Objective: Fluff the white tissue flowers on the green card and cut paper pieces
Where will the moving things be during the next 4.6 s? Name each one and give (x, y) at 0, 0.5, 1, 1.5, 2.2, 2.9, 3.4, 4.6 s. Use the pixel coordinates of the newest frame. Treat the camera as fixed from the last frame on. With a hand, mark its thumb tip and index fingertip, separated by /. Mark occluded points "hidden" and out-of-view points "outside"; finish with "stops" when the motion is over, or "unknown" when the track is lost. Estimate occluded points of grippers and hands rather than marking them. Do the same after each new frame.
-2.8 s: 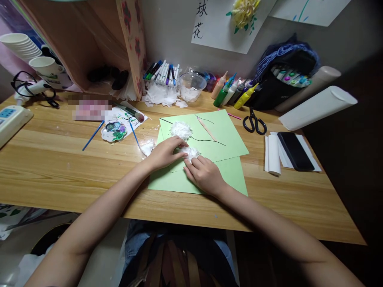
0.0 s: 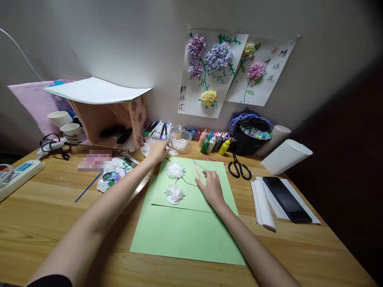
wooden pencil: (197, 171) (197, 171) (200, 171) (200, 178) (196, 198) (195, 197) (193, 198) (187, 187)
small white tissue piece: hidden hidden (173, 165) (184, 215) (181, 199) (181, 199) (179, 198) (175, 196)
left hand: (169, 150)/(168, 148) (175, 151)/(173, 151) (180, 170)/(174, 164) (184, 216)/(182, 209) (178, 198)/(180, 194) (181, 200)/(181, 193) (177, 199)/(179, 187) (158, 188)/(159, 187)
right hand: (199, 177)/(203, 172) (204, 180)/(201, 176) (207, 183)/(203, 178) (206, 183)/(199, 182) (209, 195)/(204, 198) (207, 194)/(203, 197) (204, 196)/(200, 198) (187, 180)/(186, 186)

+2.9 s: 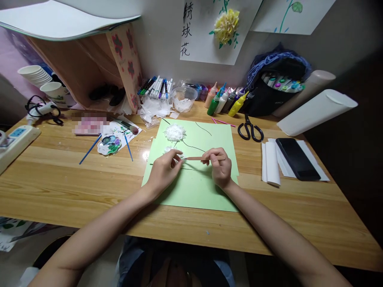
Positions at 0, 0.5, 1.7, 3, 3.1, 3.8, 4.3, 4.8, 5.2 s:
wooden pencil: (198, 159) (195, 159) (186, 150) (191, 153) (189, 152) (197, 144) (210, 151) stops
left hand: (183, 161)/(183, 155) (179, 160)/(180, 150) (159, 151)/(160, 151) (159, 151)/(161, 151) (159, 151)/(161, 151) (159, 151)/(160, 152) (155, 125)/(156, 127) (173, 114)/(173, 115) (172, 125)/(169, 127)
right hand: (212, 154)/(206, 157) (208, 156)/(203, 159) (190, 140)/(189, 147) (202, 145)/(197, 151) (197, 144)/(194, 151) (208, 131)/(206, 138) (220, 138)/(219, 144) stops

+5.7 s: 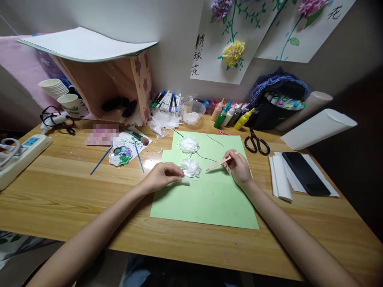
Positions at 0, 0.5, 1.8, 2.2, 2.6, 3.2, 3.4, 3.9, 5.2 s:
wooden pencil: (220, 163) (220, 163) (194, 170) (193, 163) (197, 166) (195, 164) (196, 166) (195, 163) (219, 159)
small white tissue piece: (185, 180) (186, 175) (186, 168) (186, 168) hidden hidden hidden hidden hidden
left hand: (183, 179)/(184, 178) (183, 177)/(184, 173) (184, 167)/(184, 163) (184, 168)/(183, 163) (183, 168)/(183, 162) (183, 168)/(183, 162) (183, 168)/(183, 162) (183, 166)/(183, 162) (176, 124)/(177, 125)
right hand: (230, 152)/(228, 157) (231, 152)/(228, 158) (197, 168)/(194, 173) (196, 154)/(195, 160) (202, 158)/(200, 164) (200, 156)/(199, 163) (200, 158)/(199, 164) (198, 154)/(197, 160) (230, 147)/(227, 154)

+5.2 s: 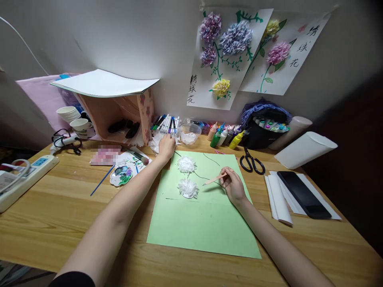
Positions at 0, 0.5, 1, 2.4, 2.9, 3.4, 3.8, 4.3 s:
wooden pencil: (215, 179) (215, 178) (215, 180) (203, 175) (210, 167) (205, 178) (220, 180) (201, 201)
small white tissue piece: hidden (173, 144) (168, 147) (189, 180) (192, 188) (188, 206) (185, 211) (186, 203)
left hand: (175, 144)/(176, 145) (171, 138)/(171, 140) (168, 150)/(165, 144) (182, 183)/(184, 174) (194, 188)/(192, 187) (190, 208)/(192, 207) (186, 209)/(183, 211) (185, 204)/(186, 205)
right hand: (226, 168)/(223, 174) (225, 168)/(223, 174) (223, 168)/(222, 175) (194, 179)/(207, 178) (192, 187)/(202, 189) (190, 211)/(191, 213) (202, 200)/(197, 193) (216, 207)/(204, 209)

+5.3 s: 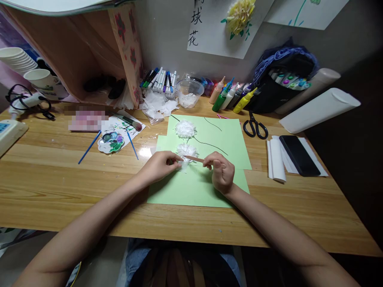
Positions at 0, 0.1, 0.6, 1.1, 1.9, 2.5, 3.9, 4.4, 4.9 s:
wooden pencil: (198, 160) (198, 161) (197, 161) (196, 158) (199, 163) (198, 164) (195, 151) (193, 156) (193, 154)
left hand: (181, 165)/(182, 162) (181, 165)/(182, 161) (180, 164)/(181, 163) (182, 166)/(182, 165) (183, 158)/(181, 160) (181, 158)/(180, 159) (177, 154)/(177, 159) stops
right hand: (214, 160)/(204, 166) (214, 161)/(203, 167) (214, 160)/(203, 167) (211, 156)/(200, 162) (212, 167)/(202, 170) (209, 169)/(200, 171) (205, 139)/(198, 152) (201, 147)/(195, 157) (202, 146)/(196, 156)

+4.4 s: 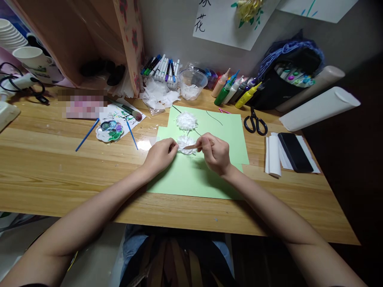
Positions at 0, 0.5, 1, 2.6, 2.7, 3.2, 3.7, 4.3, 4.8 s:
wooden pencil: (194, 147) (194, 145) (195, 141) (221, 139) (219, 140) (220, 139) (221, 139) (218, 141) (212, 148)
small white tissue piece: hidden hidden hidden (153, 143) (154, 143) (158, 140) (184, 163) (180, 161) (179, 152)
right hand: (204, 138)/(196, 148) (204, 137)/(197, 147) (203, 127)/(198, 140) (238, 124)/(230, 135) (238, 124)/(230, 135) (239, 124)/(230, 134) (239, 123)/(230, 135) (237, 125)/(227, 137) (232, 132)/(220, 144)

